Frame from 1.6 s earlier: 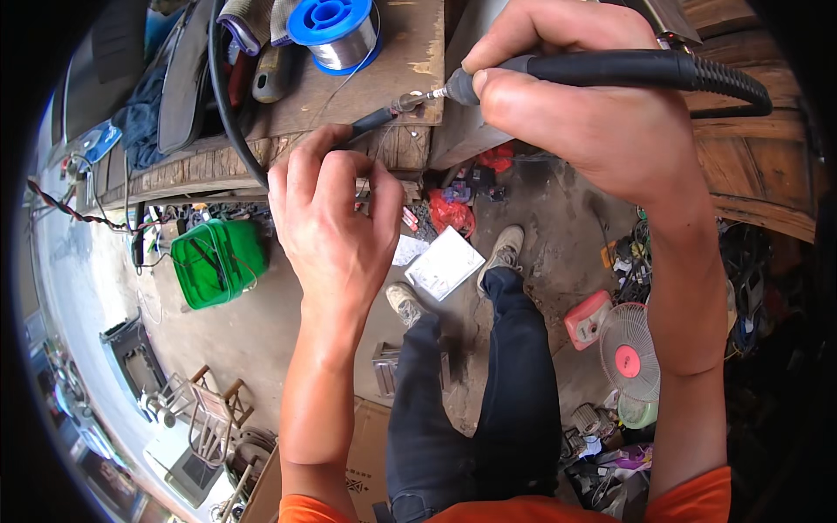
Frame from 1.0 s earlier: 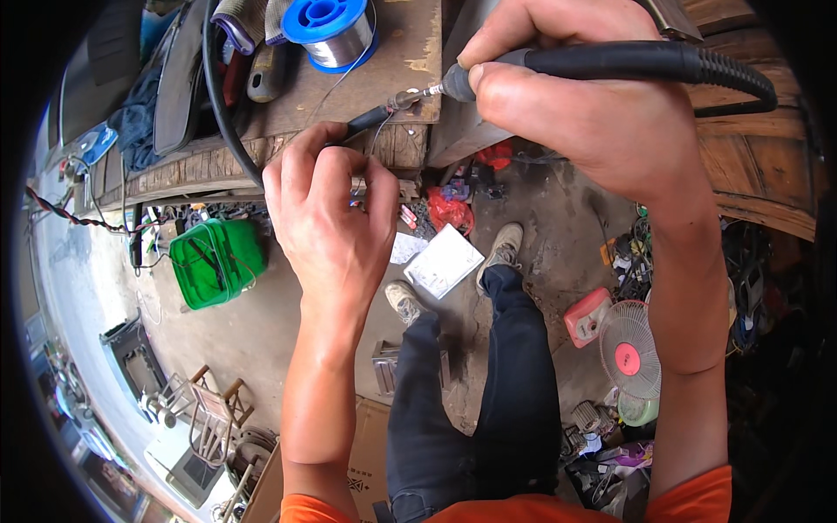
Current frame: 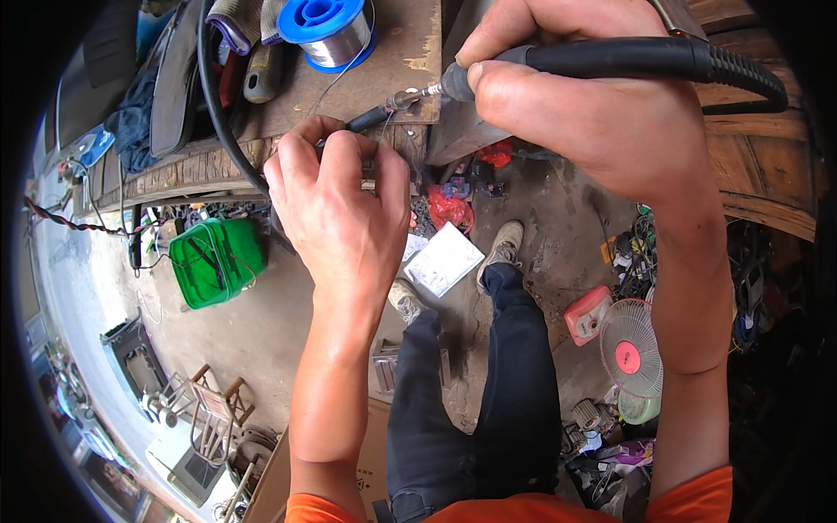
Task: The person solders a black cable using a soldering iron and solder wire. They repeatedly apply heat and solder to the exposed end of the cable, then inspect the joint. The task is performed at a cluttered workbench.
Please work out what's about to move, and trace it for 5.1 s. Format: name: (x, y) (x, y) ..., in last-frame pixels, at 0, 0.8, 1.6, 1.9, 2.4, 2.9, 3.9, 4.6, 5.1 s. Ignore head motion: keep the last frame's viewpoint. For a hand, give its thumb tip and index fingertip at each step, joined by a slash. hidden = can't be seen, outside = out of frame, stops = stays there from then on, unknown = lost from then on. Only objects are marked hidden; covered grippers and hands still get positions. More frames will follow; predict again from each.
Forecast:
black soldering iron: (591, 59) (590, 65) (586, 59) (590, 62) (590, 71) (598, 58) (595, 55) (590, 75) (589, 77)
black cable with ring terminal: (362, 122) (327, 148) (348, 134) (360, 127) (370, 122) stops
short piece of solder wire: (385, 127) (351, 188) (370, 135) (375, 131) (388, 131) (392, 133) stops
left hand: (380, 149)/(361, 149) (337, 208)/(331, 199) (359, 164)/(342, 163) (368, 158)/(351, 158) (382, 159)/(369, 156) (381, 163)/(371, 154) (385, 153)/(371, 144) stops
right hand: (470, 91)/(475, 75) (472, 93)/(476, 82) (467, 91)/(474, 73) (467, 91)/(475, 71) (486, 84)/(477, 73) (511, 67)/(501, 60) (524, 60)/(510, 50) (517, 74)/(501, 57) (519, 79)/(497, 64)

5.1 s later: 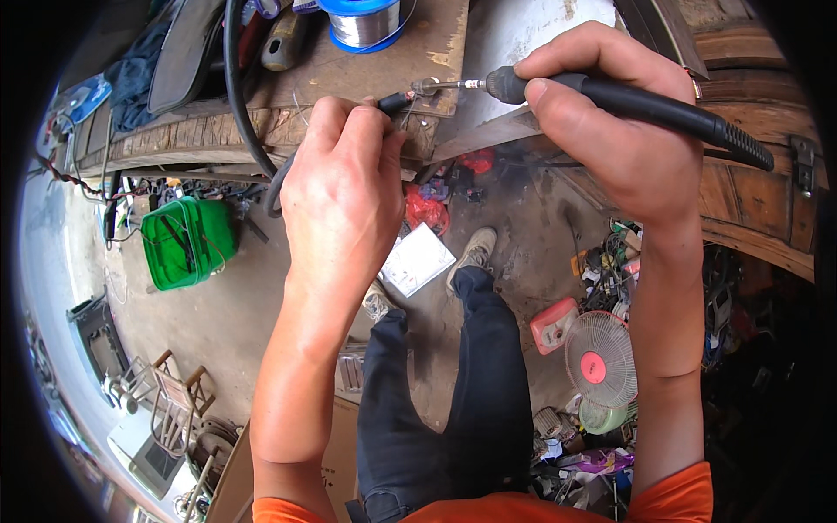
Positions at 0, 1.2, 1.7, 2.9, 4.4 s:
black soldering iron: (607, 95) (607, 104) (614, 106) (607, 119) (572, 126)
short piece of solder wire: (407, 116) (404, 114) (402, 112) (377, 101) hidden
left hand: (393, 136)/(381, 128) (393, 135)/(378, 133) (394, 132)/(376, 132) (346, 107)/(350, 97) (333, 124)/(334, 112)
right hand: (544, 87)/(526, 70) (523, 110)/(528, 90) (529, 111)/(539, 92) (511, 110)/(509, 87) (494, 116)/(497, 100)

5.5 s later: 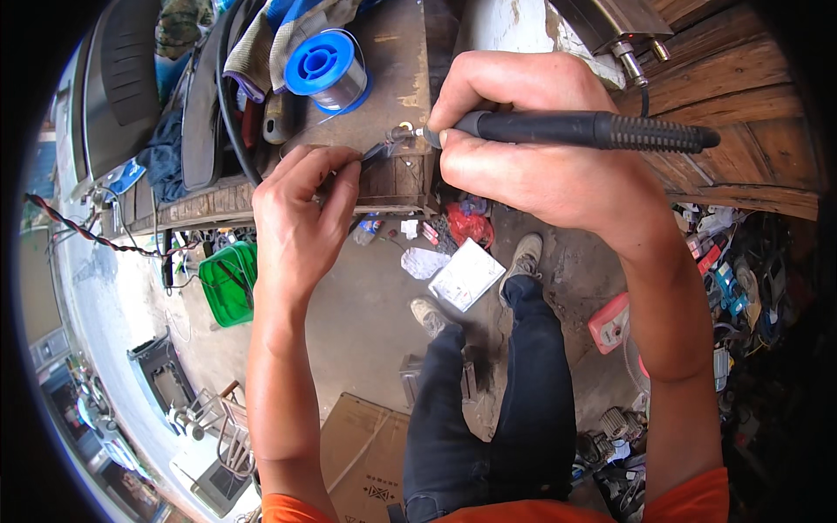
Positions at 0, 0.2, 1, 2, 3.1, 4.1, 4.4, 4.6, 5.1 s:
black soldering iron: (549, 127) (549, 127) (553, 125) (552, 121) (557, 122) (550, 139) (553, 131) (557, 143) (552, 133)
short piece of solder wire: (371, 153) (373, 154) (349, 162) (363, 146) (369, 142) (370, 150) (369, 143) stops
left hand: (351, 170)/(351, 158) (352, 170)/(351, 158) (318, 173)/(317, 157) (340, 153)/(335, 142) (344, 149)/(341, 140) (349, 158)/(344, 152) (346, 150)/(342, 141) stops
right hand: (458, 139)/(458, 118) (457, 140)/(454, 121) (464, 140)/(459, 123) (456, 141)/(451, 122) (461, 160)/(469, 135) (454, 150)/(449, 132) (457, 159)/(463, 132) (469, 165)/(464, 136) (458, 161)/(463, 140)

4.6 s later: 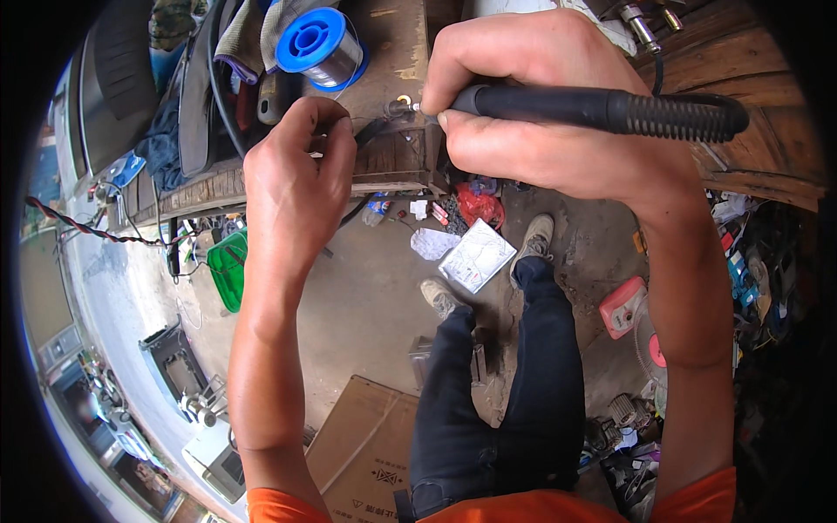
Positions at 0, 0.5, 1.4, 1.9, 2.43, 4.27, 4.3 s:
short piece of solder wire: (366, 119) (370, 117) hidden hidden (292, 144) (368, 111) (368, 111)
left hand: (343, 126)/(340, 117) (345, 123)/(342, 115) (352, 118)/(347, 114) (345, 122)/(346, 107) (311, 133)/(306, 123) (337, 115)/(334, 111) (338, 116)/(334, 111)

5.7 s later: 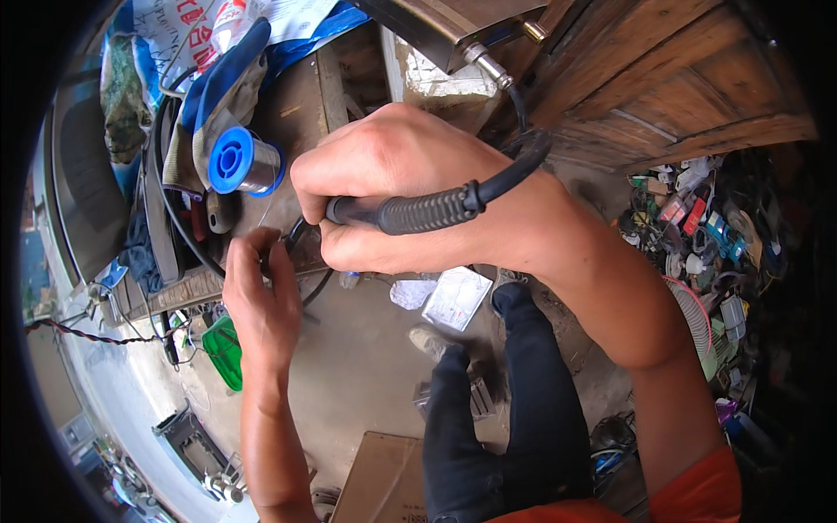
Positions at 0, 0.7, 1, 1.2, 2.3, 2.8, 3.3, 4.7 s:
black soldering iron: (382, 213) (377, 221) (386, 216) (358, 220) (409, 177) (401, 171) (419, 193) (419, 192)
black cable with ring terminal: (293, 237) (293, 237) (293, 237) (293, 237) (293, 237) (286, 271) (302, 286) (298, 293)
left hand: (275, 248)/(270, 237) (280, 309)/(263, 257) (205, 71)/(206, 13) outside (176, 307)/(179, 287) (300, 293)/(281, 284) (310, 313)/(301, 306) (306, 325)/(303, 319)
right hand: (343, 234)/(346, 218) (331, 237)/(335, 218) (346, 231)/(356, 203) (323, 239)/(336, 214) (327, 230)/(330, 205) (347, 206)/(350, 185) (365, 219)/(346, 207) (368, 214)/(350, 204)

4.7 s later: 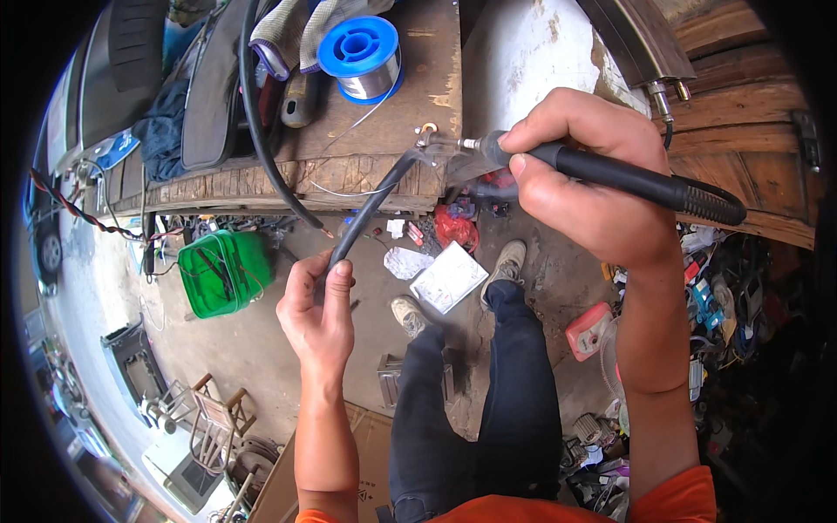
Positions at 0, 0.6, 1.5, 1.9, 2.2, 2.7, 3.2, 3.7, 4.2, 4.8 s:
black soldering iron: (591, 167) (595, 169) (590, 165) (588, 156) (586, 161) (581, 175) stops
short piece of solder wire: (345, 194) (345, 194) (345, 194) (345, 194) (345, 194) (345, 194) (345, 194) (388, 156) stops
left hand: (344, 264)/(337, 256) (337, 262)/(339, 267) (342, 264)/(336, 268) (344, 264)/(334, 269) (340, 260)/(330, 265) (355, 252)/(342, 242) (333, 208)/(338, 184) (358, 176)/(362, 156) stops

